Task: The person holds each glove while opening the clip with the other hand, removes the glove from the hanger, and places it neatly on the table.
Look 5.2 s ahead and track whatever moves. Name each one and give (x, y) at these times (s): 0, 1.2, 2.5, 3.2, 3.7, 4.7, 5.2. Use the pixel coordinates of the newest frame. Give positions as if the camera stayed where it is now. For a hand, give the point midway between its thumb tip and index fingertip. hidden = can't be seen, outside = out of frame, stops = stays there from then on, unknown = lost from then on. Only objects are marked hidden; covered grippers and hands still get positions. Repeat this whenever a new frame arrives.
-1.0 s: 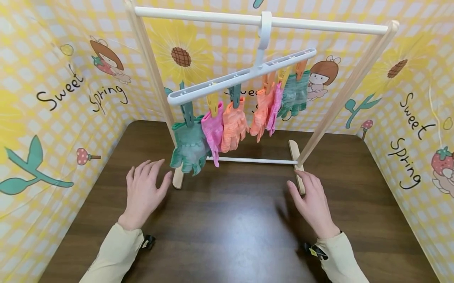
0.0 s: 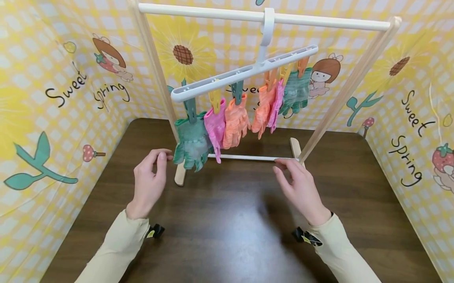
green glove: (193, 142) (195, 142) (196, 146) (198, 149) (199, 149) (196, 156) (196, 157)
left hand: (161, 153) (183, 133) (186, 130) (183, 130) (188, 134) (188, 144) (187, 149)
right hand: (266, 166) (232, 143) (192, 124) (186, 110) (183, 103) stops

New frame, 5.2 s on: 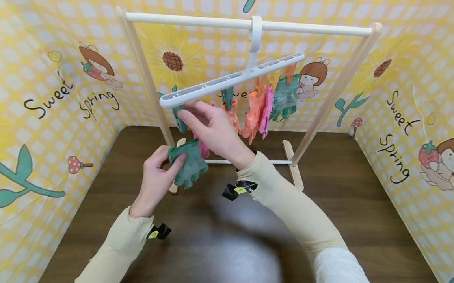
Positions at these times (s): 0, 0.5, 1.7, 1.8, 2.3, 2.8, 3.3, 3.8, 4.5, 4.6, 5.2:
green glove: (189, 163) (189, 166) (170, 173) (168, 174) (154, 171) (140, 163) (133, 154) (141, 147) (127, 166) stops
teal clip: (179, 119) (168, 99) stops
left hand: (180, 156) (177, 158) (159, 166) (157, 166) (144, 161) (133, 155) (128, 147) (133, 151) (145, 168) (147, 169) (151, 173)
right hand: (173, 110) (176, 113) (225, 149) (228, 152) (238, 161) (246, 165) (248, 167) (250, 171) (249, 177) stops

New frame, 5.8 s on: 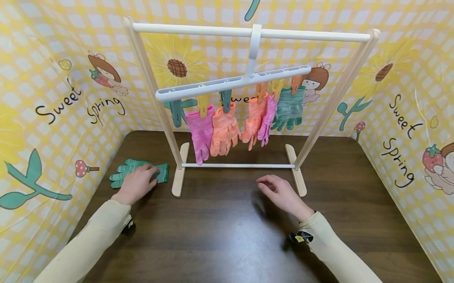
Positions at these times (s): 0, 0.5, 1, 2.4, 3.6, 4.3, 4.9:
pink glove: (201, 132) (201, 132) (201, 132) (202, 138) (204, 138) (203, 139) (202, 143)
left hand: (152, 175) (154, 171) (165, 165) (200, 139) (204, 139) (204, 138) (200, 139)
right hand: (250, 183) (250, 181) (249, 178) (244, 171) (221, 138) (207, 115) (203, 110)

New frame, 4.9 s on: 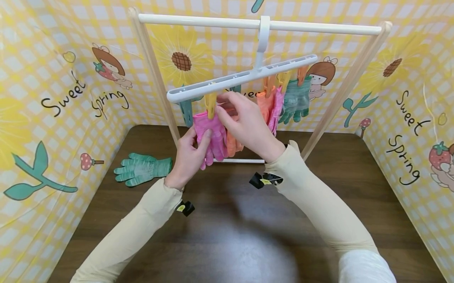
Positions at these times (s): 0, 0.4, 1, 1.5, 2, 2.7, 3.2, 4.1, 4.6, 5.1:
pink glove: (212, 138) (213, 140) (214, 142) (213, 149) (212, 155) (204, 157) (207, 154) (227, 160) (232, 178) (228, 175)
left hand: (204, 134) (206, 136) (207, 137) (207, 146) (205, 152) (197, 153) (197, 159) (210, 165) (218, 182) (216, 180)
right hand: (208, 105) (204, 103) (206, 102) (207, 103) (208, 104) (212, 110) (229, 125) (254, 153) (255, 163) (256, 166)

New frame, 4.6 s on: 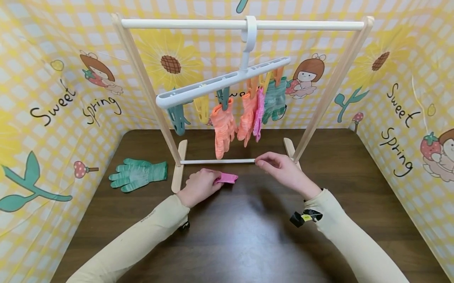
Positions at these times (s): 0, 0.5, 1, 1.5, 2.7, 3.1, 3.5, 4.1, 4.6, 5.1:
orange glove: (223, 127) (223, 127) (223, 127) (223, 127) (223, 127) (224, 127) (225, 127) (227, 129) (229, 130) (228, 136)
left hand: (213, 183) (212, 182) (211, 182) (212, 182) (211, 132) (216, 123) (218, 123) (218, 123) (218, 123) (217, 131)
right hand: (249, 162) (249, 165) (251, 166) (251, 165) (245, 138) (236, 114) (227, 99) (218, 92) stops

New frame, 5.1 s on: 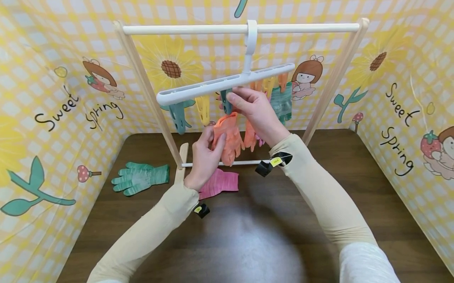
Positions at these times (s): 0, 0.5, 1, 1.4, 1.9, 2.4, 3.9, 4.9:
orange glove: (228, 138) (225, 147) (223, 152) (224, 154) (230, 156) (244, 156) (270, 175) (265, 179)
left hand: (217, 133) (214, 142) (213, 148) (213, 151) (222, 158) (233, 161) (263, 172) (264, 190)
right hand: (219, 94) (219, 97) (222, 102) (230, 115) (255, 138) (273, 152) (290, 170) (290, 170)

